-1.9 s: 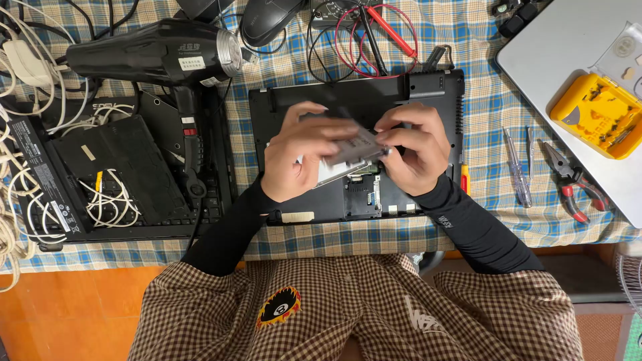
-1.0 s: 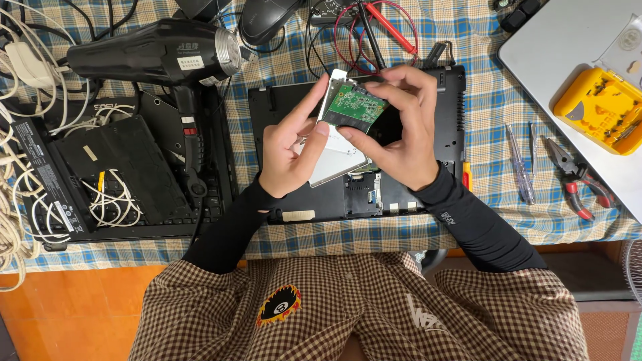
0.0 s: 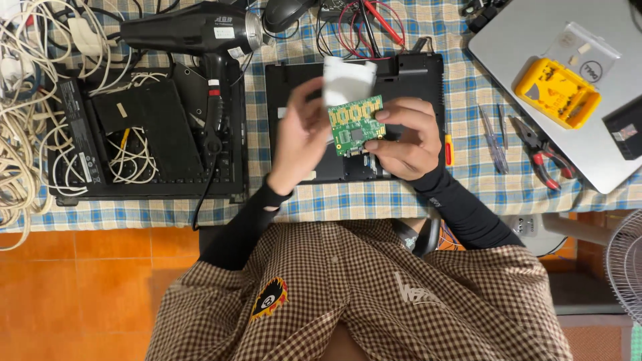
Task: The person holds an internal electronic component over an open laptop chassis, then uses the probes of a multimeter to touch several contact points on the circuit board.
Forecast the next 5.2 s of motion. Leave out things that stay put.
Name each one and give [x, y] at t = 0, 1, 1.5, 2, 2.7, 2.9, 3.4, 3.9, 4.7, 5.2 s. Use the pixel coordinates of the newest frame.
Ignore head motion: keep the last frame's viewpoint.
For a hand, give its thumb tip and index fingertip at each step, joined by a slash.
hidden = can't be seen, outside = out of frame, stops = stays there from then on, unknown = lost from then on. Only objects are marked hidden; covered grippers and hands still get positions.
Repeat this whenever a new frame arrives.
green circuit board: [356, 125] [480, 160] [378, 178] [239, 132] [199, 131] [211, 129] [191, 123] [252, 130] [293, 147] [316, 131]
notched metal drive tray: [348, 82] [466, 122] [466, 122] [451, 117] [366, 121] [367, 110] [379, 109] stops
silver rectangular drive cover: [314, 132] [314, 132] [314, 132] [314, 132] [314, 132] [314, 132] [319, 136] [331, 95] [416, 116] [418, 112]
red multimeter probe: [384, 23] [384, 23] [384, 23] [384, 23] [384, 23] [384, 23] hidden hidden hidden [362, 39]
left hand: [334, 114]/[322, 79] [431, 185]/[439, 154] [362, 207]/[370, 185] [226, 177]/[221, 150] [172, 183]/[171, 154] [176, 185]/[178, 154] [163, 176]/[168, 144] [226, 167]/[231, 151] [281, 171]/[265, 141] [293, 164]/[264, 124]
right hand: [362, 146]/[372, 142] [507, 184]/[512, 167] [398, 191]/[399, 173] [443, 136]/[447, 138] [371, 151]/[370, 155] [368, 144]/[368, 146] [322, 166]/[318, 122] [320, 121]/[334, 88] [404, 124]/[427, 108] [360, 65]/[371, 43]

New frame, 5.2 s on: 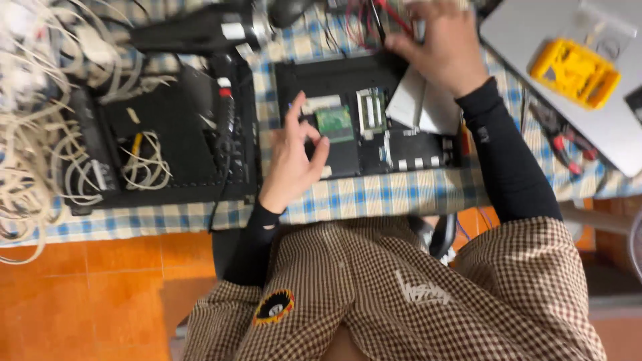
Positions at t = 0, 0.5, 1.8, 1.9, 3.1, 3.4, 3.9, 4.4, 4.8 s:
red multimeter probe: [396, 18] [378, 11] [400, 45] [406, 45] [380, 75] [374, 84] [381, 80] stops
black multimeter probe: [378, 22] hidden [297, 48] [296, 50] [310, 57] [310, 58] [309, 62] [312, 67] [316, 72]
left hand: [325, 140]/[299, 94] [351, 104]/[345, 57] [293, 38]/[311, 48] [295, 38]/[312, 45] [314, 45]/[320, 28] [317, 49]/[321, 36] [317, 49]/[320, 44] [319, 50]/[321, 48] [326, 65]/[326, 57]
right hand: [398, 41]/[412, 18] [380, 31]/[388, 17] [387, 53]/[375, 65] [396, 49]/[380, 65] [366, 84]/[360, 87] [359, 93]/[354, 94] [368, 91]/[360, 87] [370, 87]/[365, 79] [368, 88]/[369, 81]

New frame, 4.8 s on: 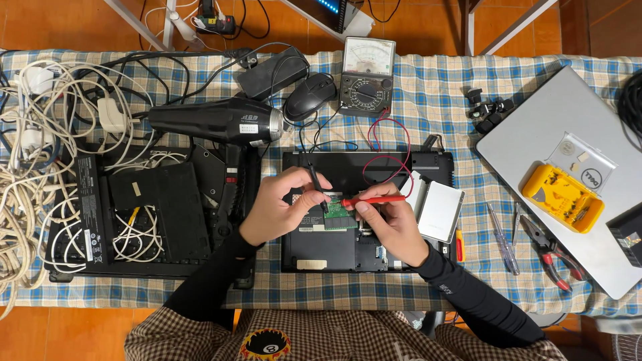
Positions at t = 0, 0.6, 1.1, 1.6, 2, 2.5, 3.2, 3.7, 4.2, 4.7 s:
red multimeter probe: [374, 200] [376, 201] [375, 207] [377, 204] [379, 204] [380, 197] [351, 214] [351, 213] [363, 212] [380, 204]
black multimeter probe: [315, 182] [307, 182] [312, 184] [316, 188] [314, 188] [306, 194] [299, 178] [301, 181] [302, 181] [308, 185]
left hand: [325, 195]/[326, 185] [313, 189]/[316, 182] [318, 198]/[319, 189] [322, 198]/[327, 191] [322, 203]/[318, 194] [316, 213]/[315, 204] [308, 188]/[308, 185] [309, 192]/[310, 187] [310, 192]/[312, 187] [316, 195]/[317, 192]
right hand: [362, 208]/[363, 199] [363, 208]/[363, 200] [361, 213]/[361, 205] [364, 212]/[361, 201] [367, 210]/[363, 201] [370, 203]/[373, 193] [341, 250]/[334, 211] [340, 233]/[331, 204] [355, 222]/[342, 201] [375, 208]/[372, 201]

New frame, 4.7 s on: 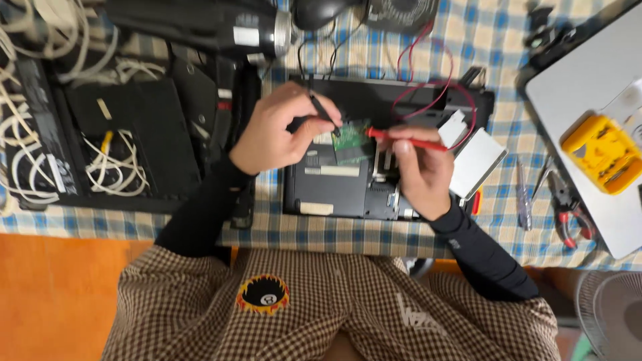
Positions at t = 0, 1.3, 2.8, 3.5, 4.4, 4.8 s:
red multimeter probe: [406, 140] [380, 151] [409, 132] stops
black multimeter probe: [321, 109] [328, 109] [337, 114] [339, 115] [339, 117] [337, 120]
left hand: [330, 123]/[332, 119] [335, 129]/[332, 113] [354, 129]/[353, 119] [354, 130]/[358, 118] [355, 134]/[357, 122] [354, 136]/[355, 125]
right hand: [400, 146]/[397, 136] [372, 154]/[368, 144] [403, 131]/[398, 127] stops

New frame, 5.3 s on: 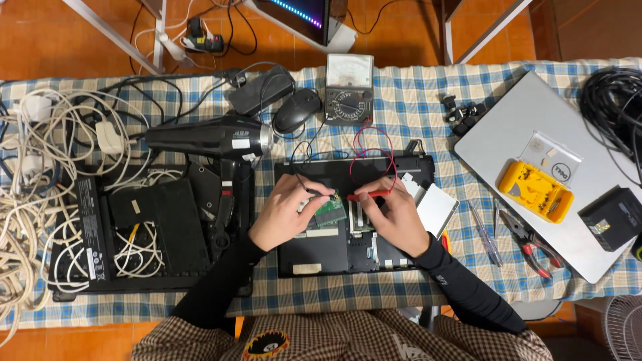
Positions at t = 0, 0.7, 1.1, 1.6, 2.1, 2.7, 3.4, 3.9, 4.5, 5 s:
red multimeter probe: [372, 195] [370, 194] [369, 193] [368, 192] [367, 191] [368, 191] [369, 192] [371, 192] [366, 197] [362, 202]
black multimeter probe: [313, 191] [312, 191] [311, 189] [311, 189] [311, 189] [311, 189] [311, 189] [309, 186] [295, 175] [303, 181]
left hand: [327, 201]/[326, 192] [326, 200]/[326, 192] [325, 200]/[325, 191] [325, 200]/[325, 191] [324, 200]/[325, 190] [324, 200]/[325, 190] [325, 199]/[326, 190] [326, 195]/[325, 186] [303, 179]/[299, 157] [312, 191]/[312, 181]

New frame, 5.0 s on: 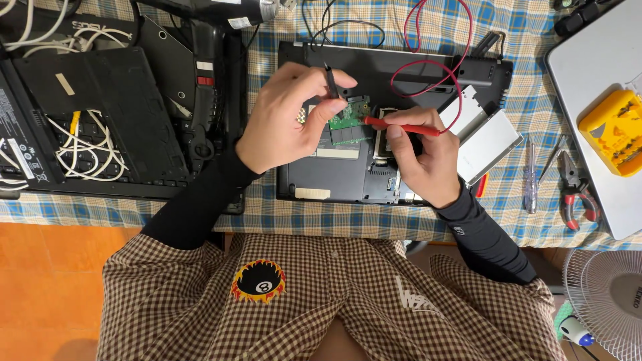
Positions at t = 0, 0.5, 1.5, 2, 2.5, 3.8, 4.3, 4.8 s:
red multimeter probe: [402, 126] [430, 103] [391, 106] [409, 103] [385, 139] [408, 120] stops
black multimeter probe: [332, 84] [326, 48] [339, 82] [341, 83] [331, 78] [346, 106] [345, 110] [343, 112]
left hand: [343, 103]/[346, 86] [338, 72]/[344, 51] [346, 105]/[350, 86] [349, 105]/[353, 85] [340, 91]/[344, 72] [359, 127]/[352, 115] [359, 131]/[353, 122] [357, 131]/[351, 125]
right hand: [395, 129]/[394, 120] [412, 113]/[402, 109] [360, 138]/[374, 117] [370, 128]/[386, 111] [363, 152]/[366, 147] [409, 118]/[404, 118] [404, 117]/[401, 118] [404, 120]/[400, 121]

